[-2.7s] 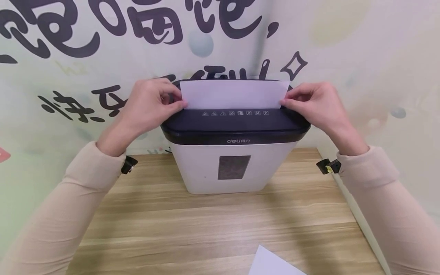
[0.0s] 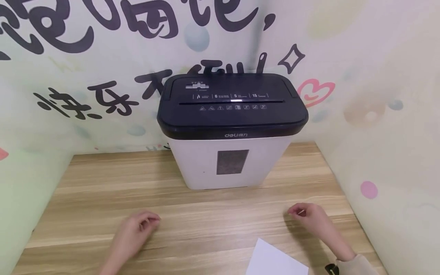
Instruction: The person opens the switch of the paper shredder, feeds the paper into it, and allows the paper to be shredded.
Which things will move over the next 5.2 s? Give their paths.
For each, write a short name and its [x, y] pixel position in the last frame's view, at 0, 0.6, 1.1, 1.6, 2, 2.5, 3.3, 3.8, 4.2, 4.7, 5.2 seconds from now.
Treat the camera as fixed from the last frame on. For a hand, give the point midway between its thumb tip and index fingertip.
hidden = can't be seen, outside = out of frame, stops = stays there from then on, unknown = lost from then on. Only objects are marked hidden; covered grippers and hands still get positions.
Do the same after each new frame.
white paper sheet: [274, 261] [271, 267] [268, 266] [259, 258] [254, 231] [239, 187] [229, 121] [231, 83] [230, 57] [232, 60] [232, 72]
right hand: [288, 215] [276, 242] [277, 245] [274, 236] [277, 208] [281, 172] [292, 111] [294, 80] [290, 59] [286, 62] [281, 75]

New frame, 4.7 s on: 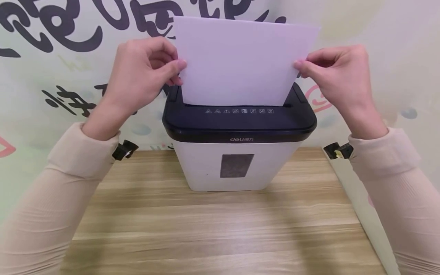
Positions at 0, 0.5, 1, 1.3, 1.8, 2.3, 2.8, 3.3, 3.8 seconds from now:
white paper sheet: [241, 63] [240, 75] [237, 86] [236, 91] [235, 98] [234, 106] hidden hidden hidden
left hand: [184, 65] [186, 80] [186, 93] [186, 100] [186, 100] [188, 99] [181, 98] [160, 101] [146, 106]
right hand: [295, 66] [290, 78] [284, 92] [282, 97] [282, 99] [281, 100] [284, 100] [305, 91] [311, 99]

